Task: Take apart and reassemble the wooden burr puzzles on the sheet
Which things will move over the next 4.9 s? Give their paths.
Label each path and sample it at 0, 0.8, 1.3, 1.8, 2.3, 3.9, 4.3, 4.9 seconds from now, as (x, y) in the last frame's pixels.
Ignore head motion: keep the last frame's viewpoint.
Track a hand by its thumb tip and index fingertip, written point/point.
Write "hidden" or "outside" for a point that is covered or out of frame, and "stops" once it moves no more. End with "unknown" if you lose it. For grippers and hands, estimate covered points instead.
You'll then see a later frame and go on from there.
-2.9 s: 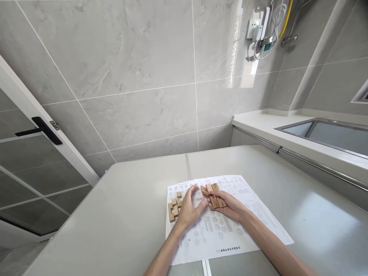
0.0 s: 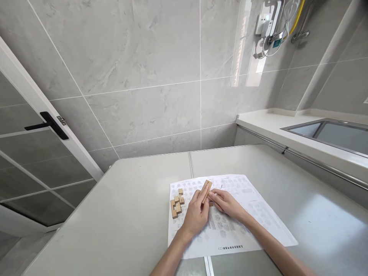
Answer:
dark wooden slat with slot: (205, 191) (205, 191) (195, 187) (196, 187) (198, 187) (199, 187) (201, 190) (204, 195)
dark wooden notched slat: hidden (211, 194) (206, 191) (207, 191) (206, 191) (205, 190) (203, 189) (202, 194)
left hand: (209, 199)/(209, 183) (208, 198)/(208, 182) (199, 191)/(197, 178) unknown
right hand: (209, 192)/(209, 202) (211, 191)/(214, 203) (213, 188)/(213, 199) (213, 190)/(212, 199) (212, 191)/(209, 199) (211, 191)/(207, 195) (211, 191)/(205, 193) (211, 194)/(205, 198)

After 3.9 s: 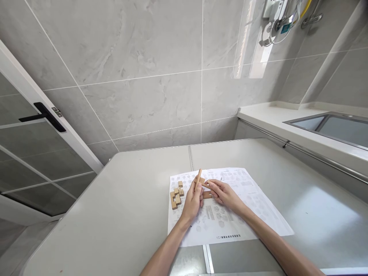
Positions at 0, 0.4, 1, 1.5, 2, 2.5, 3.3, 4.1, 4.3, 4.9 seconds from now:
dark wooden slat with slot: (198, 179) (200, 183) (202, 188) (202, 188) (204, 193) (203, 192) (195, 185) (197, 187) stops
dark wooden notched slat: (204, 182) (201, 181) (201, 186) (200, 187) (200, 193) (201, 192) (202, 186) (202, 193) stops
dark wooden notched slat: (208, 195) (208, 195) (208, 195) (208, 195) (208, 195) (208, 195) (208, 195) (223, 212) stops
right hand: (210, 183)/(206, 187) (209, 183)/(204, 186) (209, 186)/(204, 190) (209, 187)/(204, 189) (211, 187)/(206, 190) (211, 185)/(206, 189) (204, 201)/(206, 195) (209, 196)/(213, 199) (210, 195)/(215, 197) (210, 204)/(217, 202)

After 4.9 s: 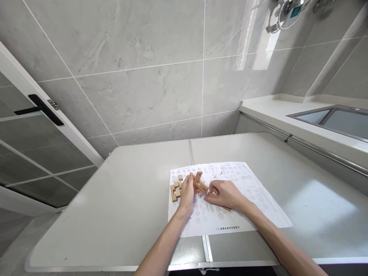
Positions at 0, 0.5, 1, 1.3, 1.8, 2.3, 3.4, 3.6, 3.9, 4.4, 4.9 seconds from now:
dark wooden slat with slot: (197, 180) (197, 180) (198, 180) (200, 181) (201, 184) (201, 185) (202, 187) (202, 187) (202, 183) (203, 184) (203, 187)
dark wooden notched slat: (202, 187) (202, 187) (202, 188) (205, 189) (208, 193) (208, 194) (208, 197) (208, 197) (209, 196) (208, 197) (207, 198)
dark wooden notched slat: (223, 206) (215, 190) (217, 183) (213, 173) (211, 177) (211, 179) (211, 182) (211, 182) (207, 186) (203, 189) (202, 191)
left hand: (194, 172)/(198, 183) (194, 172)/(198, 183) (195, 172)/(199, 182) (197, 173)/(201, 183) (201, 175)/(205, 183) (202, 175)/(206, 184) (203, 177)/(205, 185) (203, 176)/(206, 185) (205, 178)/(204, 186) (199, 175)/(205, 184) (199, 176)/(207, 182)
right hand: (209, 197)/(216, 195) (207, 194)/(217, 196) (220, 168)/(225, 179) (220, 169)/(222, 178) (218, 171)/(222, 180) (217, 173)/(220, 182) (215, 174)/(217, 183) (215, 174)/(215, 183) (212, 179)/(215, 189) (210, 183)/(211, 191) (210, 187)/(213, 195)

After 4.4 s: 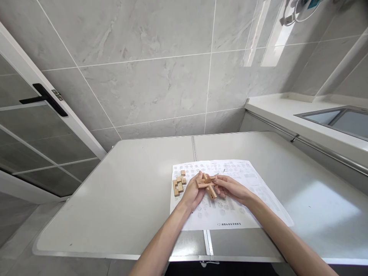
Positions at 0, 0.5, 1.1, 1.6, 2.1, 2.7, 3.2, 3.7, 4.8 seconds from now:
dark wooden slat with slot: (206, 179) (206, 182) (210, 175) (236, 160) (243, 161) stops
dark wooden notched slat: (211, 192) (210, 194) (210, 178) (238, 161) (243, 162) stops
dark wooden notched slat: (206, 184) (205, 187) (210, 176) (238, 160) (244, 163) stops
light wooden notched block: (183, 177) (183, 177) (183, 177) (183, 177) (183, 177) (183, 177) (183, 177) hidden (207, 178)
left hand: (202, 170)/(208, 180) (203, 171)/(210, 178) (203, 170)/(207, 176) (204, 171)/(209, 177) (205, 171)/(210, 178) (205, 171)/(211, 179) (212, 176)/(214, 182) (200, 179)/(203, 176) (210, 183)/(212, 171)
right hand: (213, 179)/(214, 187) (213, 183)/(216, 191) (217, 176)/(223, 187) (236, 160)/(241, 166) (241, 161)/(247, 166) (241, 161)/(244, 165) (226, 166)/(234, 170) (225, 167)/(232, 170) (221, 168)/(227, 173)

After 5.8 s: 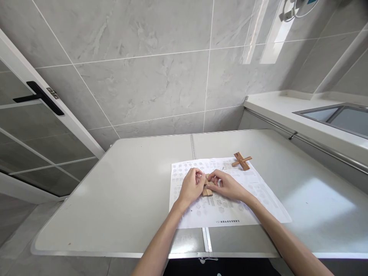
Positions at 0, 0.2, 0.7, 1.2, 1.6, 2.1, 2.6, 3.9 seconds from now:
light wooden notched block: (202, 184) (202, 185) (203, 185) (206, 175) (199, 171) (201, 172) (205, 174) (208, 176)
light wooden notched block: (208, 179) (209, 180) (209, 178) (215, 180) (211, 176) (211, 166) (207, 172) (206, 173)
left hand: (204, 175)/(204, 176) (217, 193)/(205, 176) (216, 197)/(204, 183) (218, 185)/(205, 167) (207, 173)/(197, 164) (210, 174)/(199, 165) (215, 180)/(204, 167) (220, 185)/(208, 169)
right hand: (209, 185)/(210, 183) (209, 180)/(211, 182) (209, 180)/(211, 183) (211, 181)/(212, 182) (209, 182)/(214, 183) (215, 168)/(212, 168) (213, 170)/(211, 171) (213, 172)/(211, 172)

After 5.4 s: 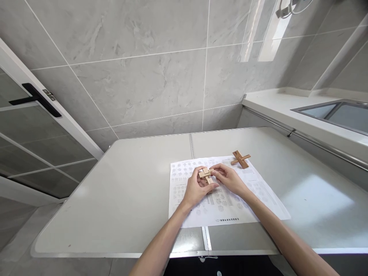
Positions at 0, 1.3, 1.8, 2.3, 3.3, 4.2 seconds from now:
light wooden notched block: (208, 176) (198, 169) (201, 170) (204, 173) (207, 176) (211, 180)
light wooden notched block: (205, 173) (196, 166) (200, 167) (203, 170) (205, 172) (208, 175)
light wooden notched block: (210, 192) (208, 188) (210, 174) (214, 172) (213, 175) (212, 178)
left hand: (220, 186)/(208, 170) (205, 171)/(196, 163) (210, 175)/(199, 163) (217, 182)/(204, 165) (219, 184)/(206, 167) (223, 191)/(212, 171)
right hand: (212, 171)/(210, 171) (207, 196)/(202, 177) (209, 179)/(209, 169) (216, 166)/(213, 172) (213, 169)/(212, 174) (212, 174)/(213, 177)

